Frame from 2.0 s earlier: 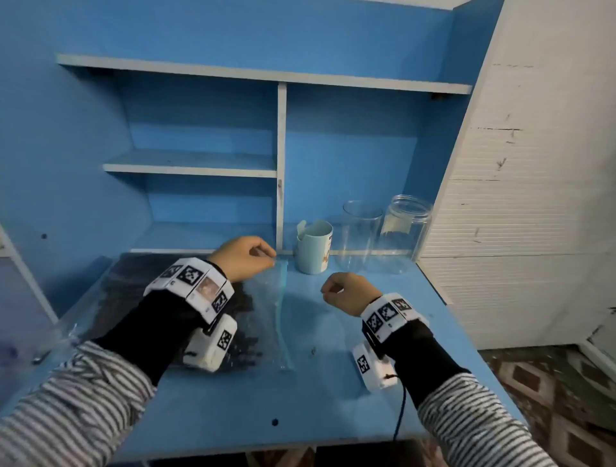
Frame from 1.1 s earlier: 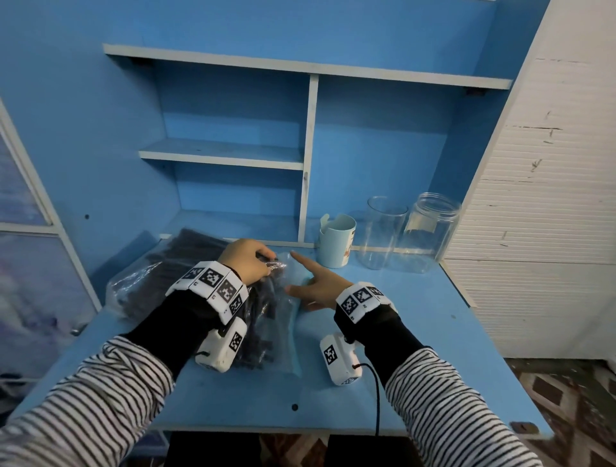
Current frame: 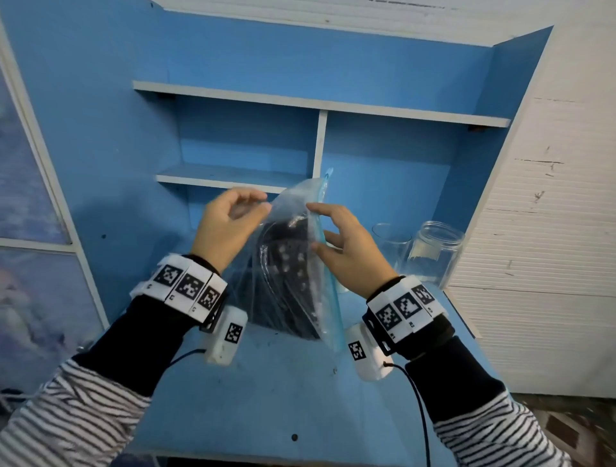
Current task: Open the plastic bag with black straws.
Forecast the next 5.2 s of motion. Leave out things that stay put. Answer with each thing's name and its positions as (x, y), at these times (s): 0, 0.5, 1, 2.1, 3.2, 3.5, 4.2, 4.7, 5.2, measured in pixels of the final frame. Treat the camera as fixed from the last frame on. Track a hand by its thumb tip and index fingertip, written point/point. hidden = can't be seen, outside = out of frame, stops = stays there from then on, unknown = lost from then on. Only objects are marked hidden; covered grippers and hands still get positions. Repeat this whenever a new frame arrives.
clear plastic bag of black straws: (287, 270) (282, 280) (289, 293) (283, 270) (262, 244) (260, 245) (275, 275) (255, 258) (255, 270)
left hand: (268, 205)/(267, 197) (290, 174)/(298, 166) (307, 187)/(312, 179) (279, 154)/(281, 149) (262, 170)/(250, 172) (261, 174)/(250, 176) (277, 206)/(268, 199) (221, 200)/(232, 191) (232, 232)/(235, 215)
right hand: (317, 242)/(307, 208) (302, 237)/(286, 215) (307, 183)/(321, 192) (309, 247)/(322, 251) (302, 277)/(324, 277) (298, 279)/(316, 284) (276, 246)/(270, 232) (338, 219)/(308, 203) (299, 231)/(307, 235)

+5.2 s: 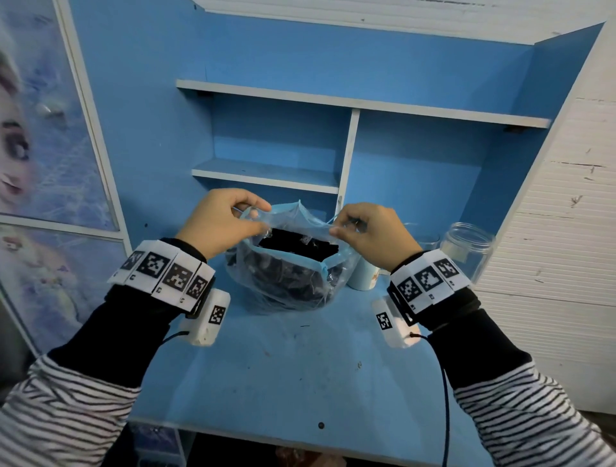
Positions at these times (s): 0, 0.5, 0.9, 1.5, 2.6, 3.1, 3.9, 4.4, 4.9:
clear plastic bag of black straws: (292, 262) (287, 268) (291, 277) (289, 276) (301, 288) (288, 281) (295, 262) (292, 249) (297, 252)
left hand: (267, 225)/(271, 209) (256, 211)/(267, 216) (248, 220)/(262, 221) (267, 245)/(268, 233) (276, 255)/(287, 248) (259, 253)/(264, 233) (270, 252)/(264, 238) (277, 251)/(276, 216) (281, 254)/(271, 218)
right hand: (332, 226)/(339, 231) (335, 229)/(336, 242) (341, 238)/(333, 236) (324, 242)/(326, 246) (338, 253)/(332, 247) (331, 261)/(317, 263) (312, 258)/(324, 258) (301, 266)/(316, 239) (297, 262)/(323, 232)

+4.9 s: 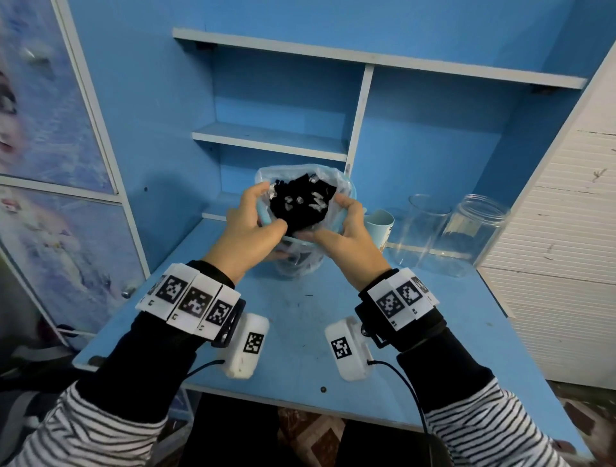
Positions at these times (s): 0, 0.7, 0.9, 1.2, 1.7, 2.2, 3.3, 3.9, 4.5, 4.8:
clear plastic bag of black straws: (302, 220) (303, 223) (309, 222) (321, 225) (315, 232) (322, 240) (338, 251) (334, 253) (341, 271) (339, 265)
left hand: (286, 221)/(276, 183) (275, 229)/(258, 185) (280, 228)/(267, 185) (283, 233)/(283, 190) (276, 235)/(285, 199) (277, 223)/(292, 208) (298, 212)/(299, 223) (311, 214)/(306, 213) (301, 222)/(320, 219) (304, 218)/(320, 218)
right hand: (302, 229)/(330, 199) (330, 210)/(340, 182) (357, 187)/(365, 182) (369, 200)/(366, 205) (361, 207)/(354, 210) (378, 220)/(375, 204) (386, 210)/(385, 221) (358, 215)/(366, 213) (369, 216)/(367, 221) (383, 205)/(391, 225)

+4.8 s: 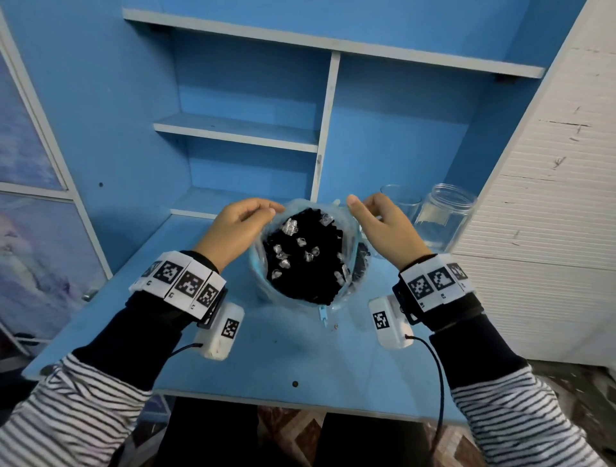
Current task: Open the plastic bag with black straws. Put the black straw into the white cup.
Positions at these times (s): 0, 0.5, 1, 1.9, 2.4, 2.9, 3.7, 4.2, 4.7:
clear plastic bag of black straws: (308, 258) (289, 243) (279, 241) (283, 242) (286, 235) (294, 229) (295, 229) (263, 214) (245, 235)
left hand: (270, 211)/(287, 211) (253, 204)/(266, 196) (240, 209)/(253, 200) (235, 210)/(257, 200) (238, 202)/(255, 197) (247, 205)/(256, 188) (258, 211)/(264, 192) (237, 175)/(235, 152) (262, 193)/(263, 177)
right hand: (350, 195)/(360, 215) (337, 210)/(339, 234) (322, 205)/(318, 213) (321, 216)/(341, 248) (331, 225)/(333, 206) (316, 239)/(332, 199) (313, 200)/(341, 154) (285, 192)/(287, 171) (327, 206)/(336, 202)

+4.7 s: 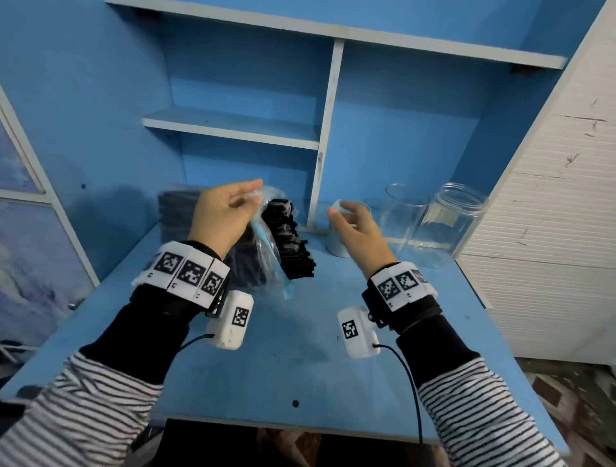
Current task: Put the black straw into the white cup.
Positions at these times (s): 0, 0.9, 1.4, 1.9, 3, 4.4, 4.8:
clear plastic bag of black straws: (241, 241) (240, 247) (242, 247) (241, 247) (227, 240) (223, 237) (219, 238)
pale white cup: (340, 234) (347, 232) (383, 267) (399, 277) stops
bunch of black straws: hidden hidden hidden hidden (285, 244) (302, 237) (332, 228)
left hand: (259, 195)/(259, 178) (279, 214)/(282, 197) (279, 216)/(286, 202) (282, 225)/(289, 214) (252, 222)/(255, 197) (275, 245)/(261, 199) (304, 240)/(288, 191)
right hand: (329, 209)/(338, 204) (335, 226)/(364, 219) (368, 261)/(396, 248) (347, 237)/(356, 221) (306, 243)/(300, 230) (327, 231)/(320, 227) (367, 218)/(360, 214)

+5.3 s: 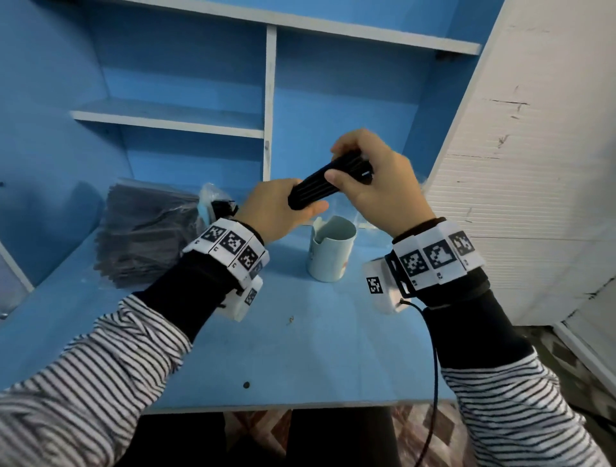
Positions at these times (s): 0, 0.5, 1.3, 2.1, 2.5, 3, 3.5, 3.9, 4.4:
pale white cup: (331, 249) (331, 249) (331, 249) (331, 249) (338, 248) (353, 248) (352, 249) (349, 250) (343, 249)
bunch of black straws: (322, 183) (310, 220) (302, 250) (353, 182) (374, 166) (389, 155) (365, 198) (346, 208) (340, 207)
left hand: (325, 204)/(300, 210) (333, 226)/(326, 241) (329, 254)/(318, 266) (367, 225)/(344, 204) (354, 258)/(324, 214) (364, 254)/(345, 220) (363, 257)/(344, 226) (356, 253)/(340, 223) (337, 247)/(312, 212)
right hand: (331, 170)/(333, 153) (319, 174)/(302, 141) (291, 213)/(285, 182) (335, 159)/(351, 170) (364, 140)/(387, 159) (383, 132)/(405, 149) (356, 182)/(378, 183) (334, 195)/(349, 195) (349, 181)/(352, 175)

